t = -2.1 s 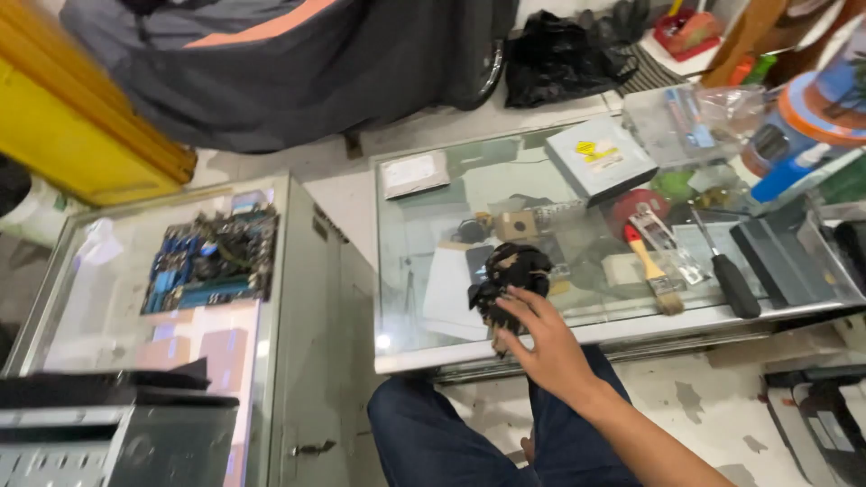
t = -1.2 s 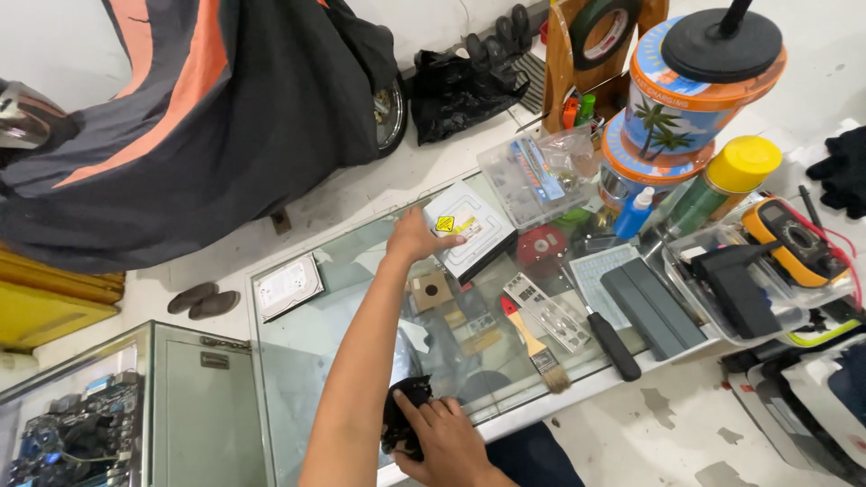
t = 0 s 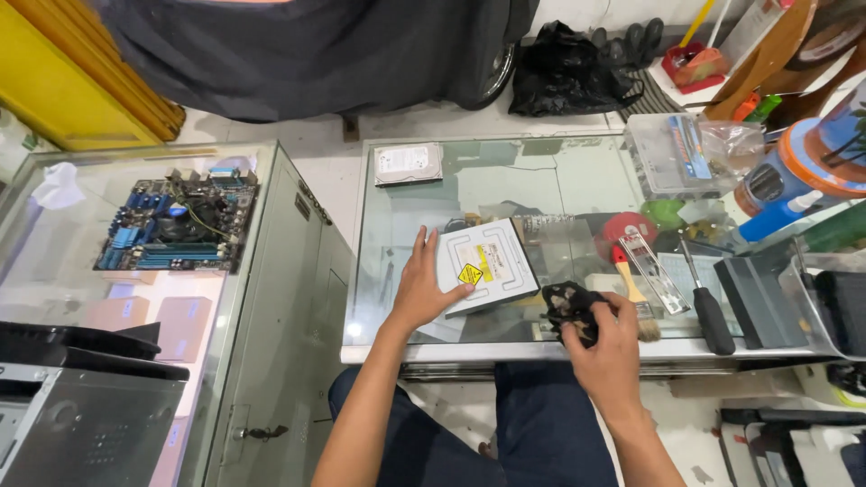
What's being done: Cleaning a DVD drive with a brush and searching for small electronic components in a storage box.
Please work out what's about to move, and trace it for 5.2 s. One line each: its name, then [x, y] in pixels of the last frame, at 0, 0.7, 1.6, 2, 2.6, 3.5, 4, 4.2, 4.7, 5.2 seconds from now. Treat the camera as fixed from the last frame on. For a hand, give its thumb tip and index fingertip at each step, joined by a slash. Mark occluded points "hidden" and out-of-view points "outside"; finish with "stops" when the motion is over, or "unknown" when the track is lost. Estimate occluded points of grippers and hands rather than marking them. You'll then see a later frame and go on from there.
silver DVD drive with black front: [484, 265] [466, 276] [468, 273] [466, 275] [461, 280] [463, 278] [474, 274] [473, 269] [483, 279] [488, 286]
wooden paintbrush with red tip: [632, 289] [628, 286] [526, 281] [499, 261] [443, 248] [555, 256] [555, 261] [569, 253] [533, 341] [526, 313]
left hand: [475, 288]/[437, 230] [438, 279]/[416, 234] [469, 300]/[430, 266] [437, 297]/[417, 267] [435, 301]/[409, 265] [433, 298]/[405, 268] [448, 273]/[425, 244] [457, 297]/[408, 251] [463, 318]/[443, 286] [462, 323]/[447, 293]
right hand: [574, 323]/[591, 307] [632, 321]/[645, 292] [512, 293]/[512, 288] [487, 275]/[488, 266] [429, 263]/[435, 261] [537, 267]/[546, 282] [532, 260]/[547, 252] [546, 254]/[540, 248] [500, 325]/[503, 316] [498, 307]/[504, 301]

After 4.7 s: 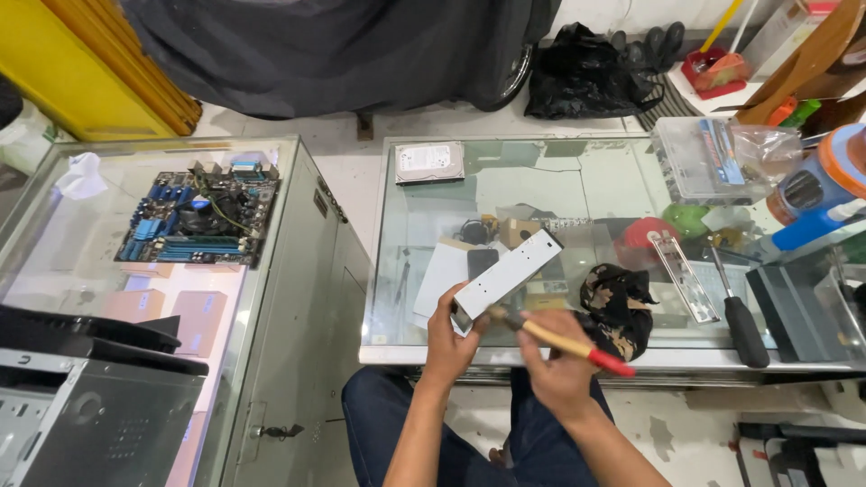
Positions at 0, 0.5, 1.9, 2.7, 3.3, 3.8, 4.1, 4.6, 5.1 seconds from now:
silver DVD drive with black front: [506, 277] [510, 284] [513, 304] [513, 293] [515, 284] [510, 287] stops
wooden paintbrush with red tip: [562, 342] [549, 313] [635, 282] [620, 295] [618, 300] [610, 309] [600, 328] [530, 340] [578, 248]
left hand: [486, 316]/[466, 283] [484, 322]/[471, 291] [493, 335]/[505, 326] [484, 318]/[448, 273] [486, 300]/[453, 267] [455, 275]/[448, 264] [447, 279]/[442, 268] [454, 285]/[448, 275] [458, 289]/[451, 277]
right hand: [527, 325]/[530, 316] [523, 306]/[530, 300] [604, 280]/[605, 267] [577, 286]/[581, 271] [572, 291]/[582, 275] [573, 293]/[583, 278] [556, 315]/[568, 306] [508, 332]/[514, 320] [540, 256]/[545, 247]

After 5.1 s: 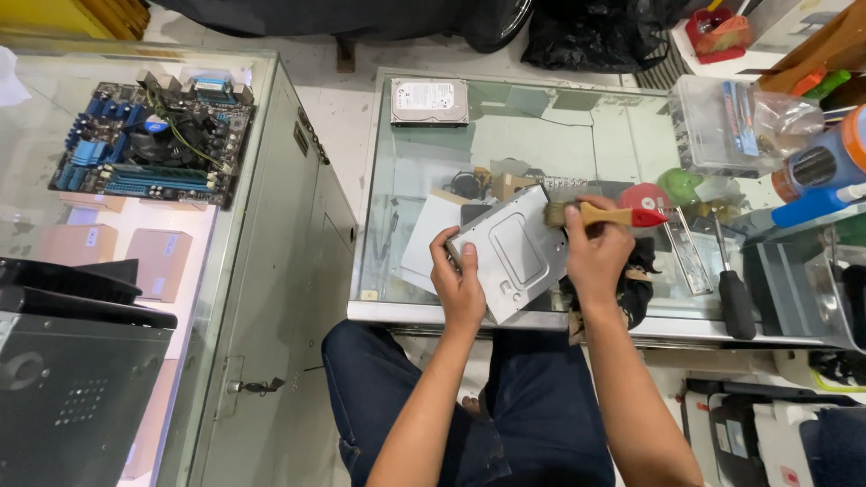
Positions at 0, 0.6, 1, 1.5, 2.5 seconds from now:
silver DVD drive with black front: [514, 252] [514, 256] [541, 256] [495, 307] [513, 285]
wooden paintbrush with red tip: [605, 215] [585, 195] [628, 201] [670, 190] [719, 225]
left hand: [466, 250]/[457, 236] [469, 250]/[460, 238] [528, 284]/[491, 264] [411, 300]/[414, 263] [439, 285]/[428, 255]
right hand: [558, 220]/[565, 210] [539, 202]/[545, 190] [570, 224]/[573, 210] [639, 210]/[648, 219] [568, 339]/[588, 290]

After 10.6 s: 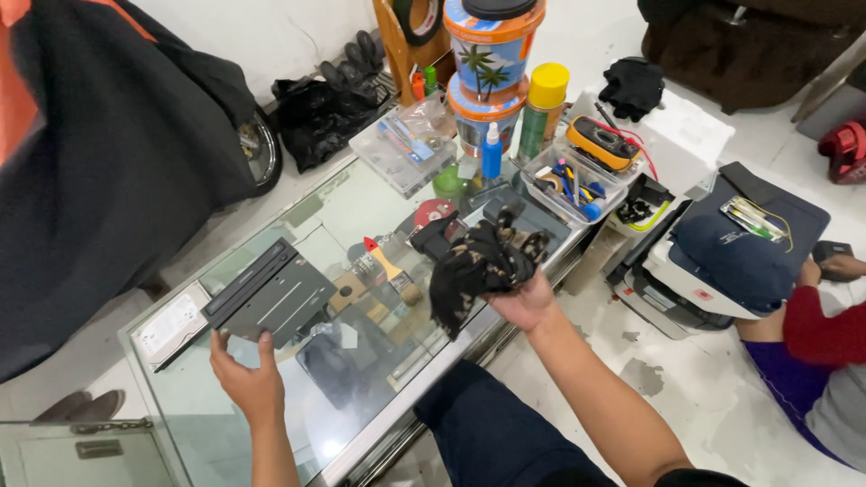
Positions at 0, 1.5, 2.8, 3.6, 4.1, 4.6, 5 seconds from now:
black and tan patterned cloth: [484, 268] [506, 204] [411, 126] stops
clear plastic tub of small tools: [572, 185] [572, 185] [572, 185] [573, 190] [576, 191] [589, 196] [596, 200]
right hand: [508, 249]/[501, 236] [500, 219]/[500, 201] [507, 125]/[494, 106] [579, 227]/[600, 213] [604, 208]/[637, 188] [625, 214]/[626, 193] [636, 225]/[638, 198]

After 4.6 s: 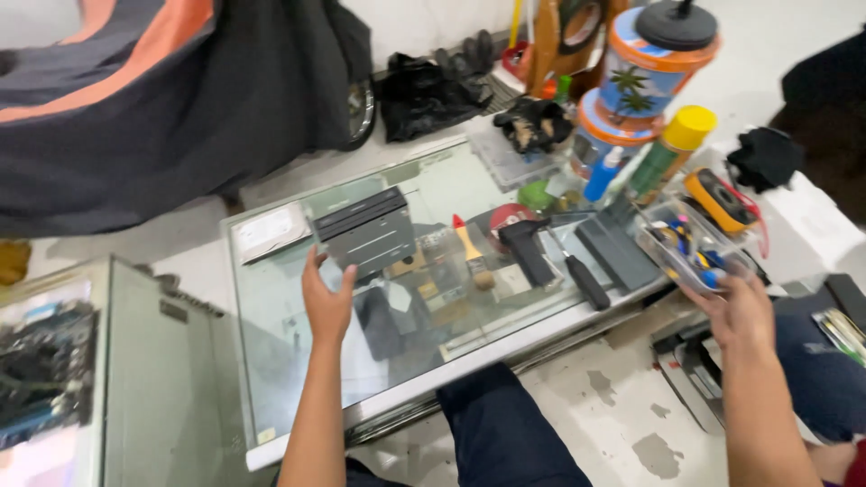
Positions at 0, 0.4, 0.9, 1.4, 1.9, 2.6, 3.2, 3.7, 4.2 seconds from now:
clear plastic tub of small tools: [687, 249] [701, 253] [480, 316] [424, 327] [418, 325] [419, 322] [413, 325] [418, 323] [427, 324]
bunch of screwdriver, yellow tape roll and small tools: hidden [689, 264] [472, 334] [419, 344] [419, 341] [412, 321] [424, 308] [439, 305] [436, 293]
left hand: [349, 268]/[313, 248] [346, 264]/[310, 245] [406, 345]/[364, 302] [390, 344]/[376, 322] [389, 352]/[349, 302] [386, 350]/[339, 300] [384, 356]/[356, 301] [380, 354]/[376, 308] [380, 354]/[378, 312]
right hand: [720, 279]/[727, 260] [737, 291]/[747, 265] [529, 322]/[525, 297] [455, 321]/[466, 297] [440, 355]/[422, 326] [424, 353]/[410, 304] [425, 323]/[418, 289] [443, 311]/[440, 282] [439, 299]/[433, 267]

